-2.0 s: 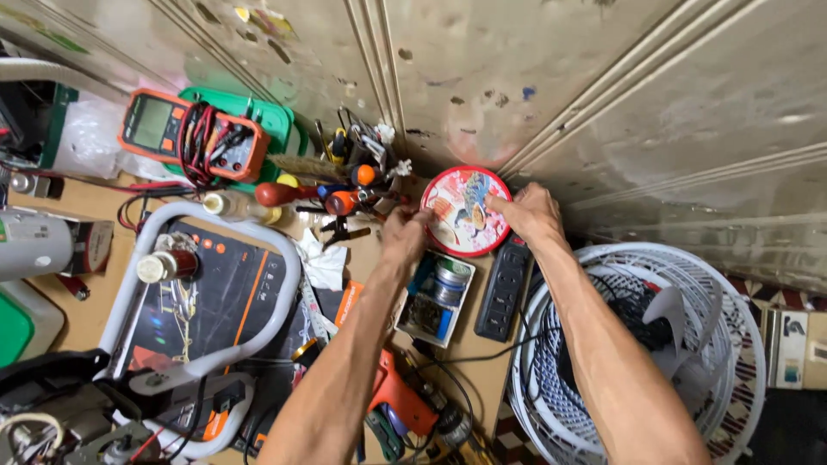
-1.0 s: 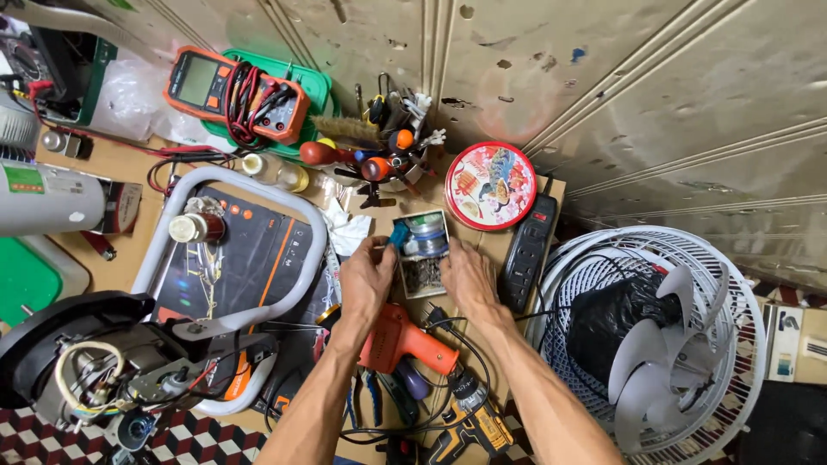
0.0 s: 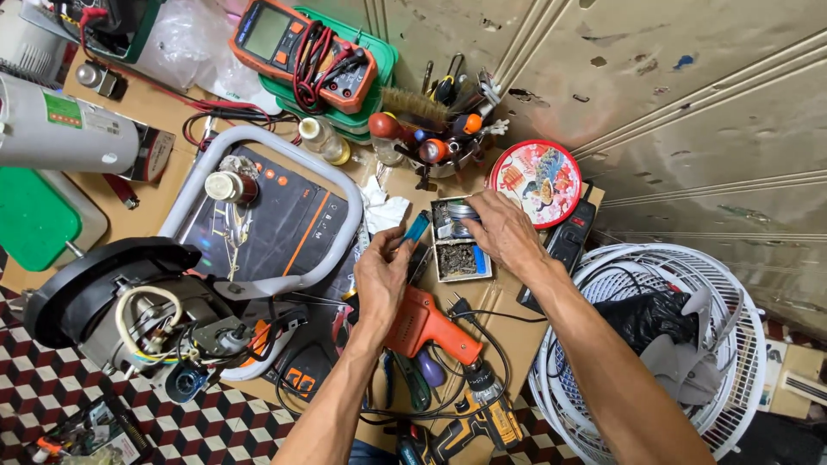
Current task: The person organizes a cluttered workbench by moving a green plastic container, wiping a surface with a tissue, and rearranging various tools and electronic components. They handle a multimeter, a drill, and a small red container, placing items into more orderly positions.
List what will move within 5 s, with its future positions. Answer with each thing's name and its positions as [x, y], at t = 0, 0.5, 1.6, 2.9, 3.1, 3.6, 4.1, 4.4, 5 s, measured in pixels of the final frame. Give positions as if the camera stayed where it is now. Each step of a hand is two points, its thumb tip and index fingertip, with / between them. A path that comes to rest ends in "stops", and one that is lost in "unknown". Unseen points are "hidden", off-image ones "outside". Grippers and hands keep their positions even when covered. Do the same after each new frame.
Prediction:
round red tin: [534, 186] [534, 186] [534, 186] [534, 186] [534, 186] [534, 186] [513, 177] [508, 181] [533, 226]
red-rimmed picture tin lid: [536, 183] [536, 183] [536, 183] [536, 183] [536, 183] [536, 183] [514, 175] [508, 179] [534, 224]
small cardboard box of soldering supplies: [461, 239] [461, 239] [448, 229] [444, 235] [450, 236] [455, 235] [450, 244] stops
translucent teal lighter: [415, 229] [412, 224] [406, 217] [426, 212] [441, 207] [443, 215] stops
blue solder wire spool: [455, 226] [453, 220] [457, 210] [449, 260] stops
left hand: [407, 243]/[399, 231] [401, 240]/[397, 230] [393, 233]/[390, 222] [411, 223]/[411, 210] [423, 209]/[425, 197] [452, 237]/[442, 184] [493, 176]/[473, 158] [499, 172]/[464, 159] [505, 194]/[499, 182]
right hand: [464, 224]/[469, 204] [456, 204]/[469, 194] [444, 218]/[480, 210] [446, 272]/[471, 242] [459, 255]/[483, 230] [512, 252]/[528, 236] [551, 166]/[559, 165] [536, 165]/[557, 181] [570, 222]/[579, 239]

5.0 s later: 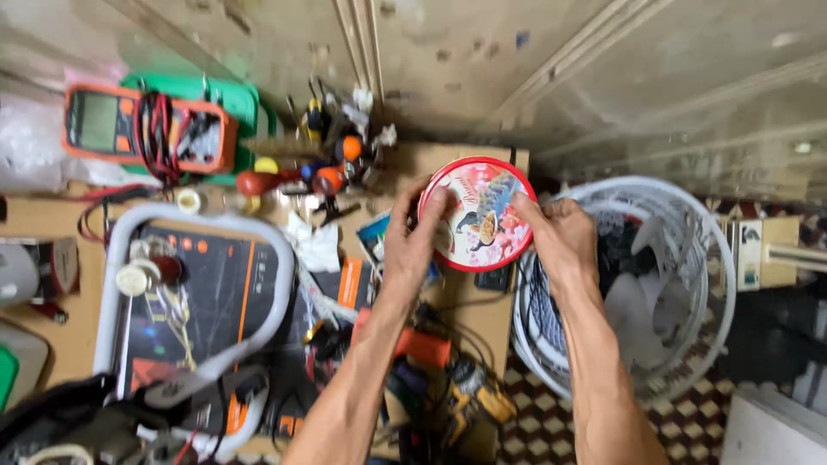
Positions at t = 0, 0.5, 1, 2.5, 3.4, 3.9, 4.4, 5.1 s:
round red tin: [477, 217] [456, 352] [454, 410] [441, 420] [427, 411] [418, 453] [414, 450] [441, 401]
red-rimmed picture tin lid: [478, 214] [457, 349] [466, 413] [454, 424] [485, 460] [477, 461] [439, 437] [444, 382]
left hand: [433, 197]/[429, 184] [398, 315]/[423, 315] [422, 353]/[431, 361] [411, 354]/[398, 333] [382, 438]/[377, 413] outside outside/[391, 455] [409, 407]/[399, 380]
right hand: [512, 201]/[528, 214] [498, 365]/[503, 369] [478, 450]/[475, 445] [389, 453]/[416, 443] [493, 409]/[491, 395] [494, 390]/[486, 387] [463, 409]/[470, 380] [470, 364]/[470, 358]

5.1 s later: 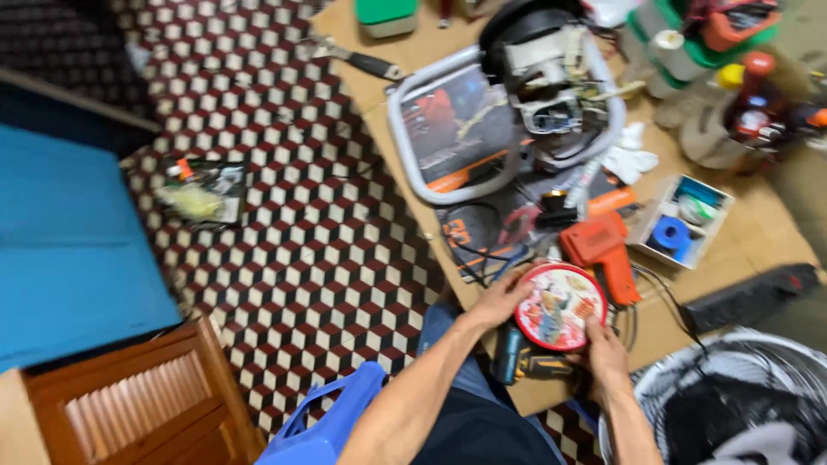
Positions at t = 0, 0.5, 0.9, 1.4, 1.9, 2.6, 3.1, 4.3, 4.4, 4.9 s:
round red tin: [561, 307] [558, 302] [601, 303] [622, 351] [696, 312] [714, 284] [698, 292] [777, 230] [774, 215] [761, 206]
red-rimmed picture tin lid: [561, 306] [560, 300] [609, 302] [633, 353] [709, 311] [733, 287] [708, 288] [789, 222] [790, 210] [769, 203]
left hand: [533, 286]/[533, 270] [523, 285]/[525, 272] [573, 307]/[555, 274] [607, 340]/[594, 299] [666, 313]/[645, 284] [699, 305]/[679, 249] [674, 289]/[654, 256] [575, 249]/[558, 218] [570, 243]/[553, 215] [573, 258]/[570, 264]
right hand: [589, 319]/[578, 321] [593, 325]/[579, 322] [620, 339]/[599, 323] [665, 367]/[638, 353] [697, 363]/[674, 345] [713, 342]/[683, 323] [725, 337]/[688, 325] [761, 249]/[746, 257] [752, 235]/[730, 242] [622, 328]/[618, 324]

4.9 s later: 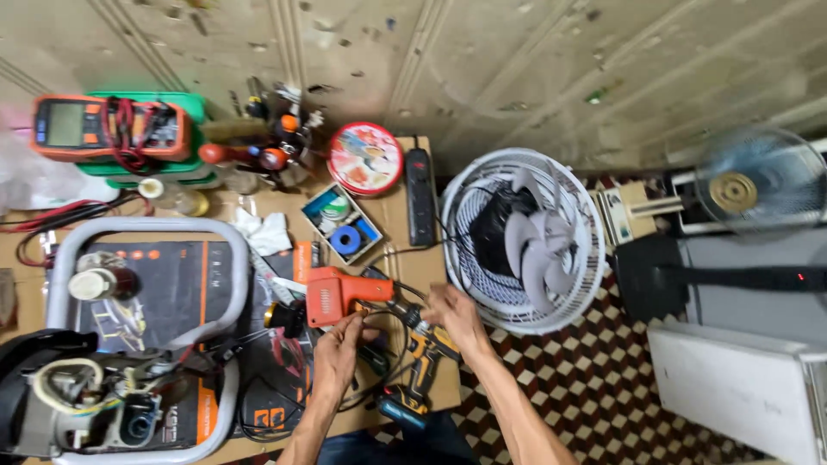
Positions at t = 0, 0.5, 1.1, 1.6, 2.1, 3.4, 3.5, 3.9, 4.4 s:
left hand: [358, 321]/[365, 314] [360, 354]/[360, 346] [418, 400]/[396, 384] [386, 425]/[407, 400] outside outside outside outside outside
right hand: [435, 295]/[432, 288] [478, 342]/[475, 333] [464, 376]/[458, 365] [441, 360]/[432, 350] [419, 398]/[400, 360] outside outside outside outside

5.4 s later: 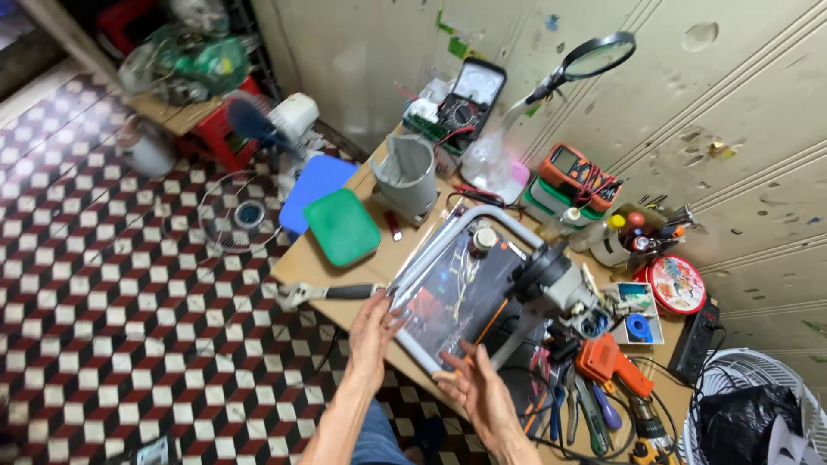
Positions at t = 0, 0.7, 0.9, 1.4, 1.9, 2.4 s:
grey plastic fan motor cover: [407, 176] [405, 184] [405, 186] [403, 169] [407, 270] [452, 370]
left hand: [383, 302]/[384, 291] [371, 174]/[372, 178] [372, 175]/[371, 178] [372, 147]/[369, 148] [377, 241]/[373, 240] [432, 336]/[433, 327]
right hand: [482, 348]/[459, 343] [426, 263]/[424, 269] [422, 256]/[417, 264] [418, 255]/[411, 259] [450, 288]/[424, 289] [489, 402]/[465, 385]

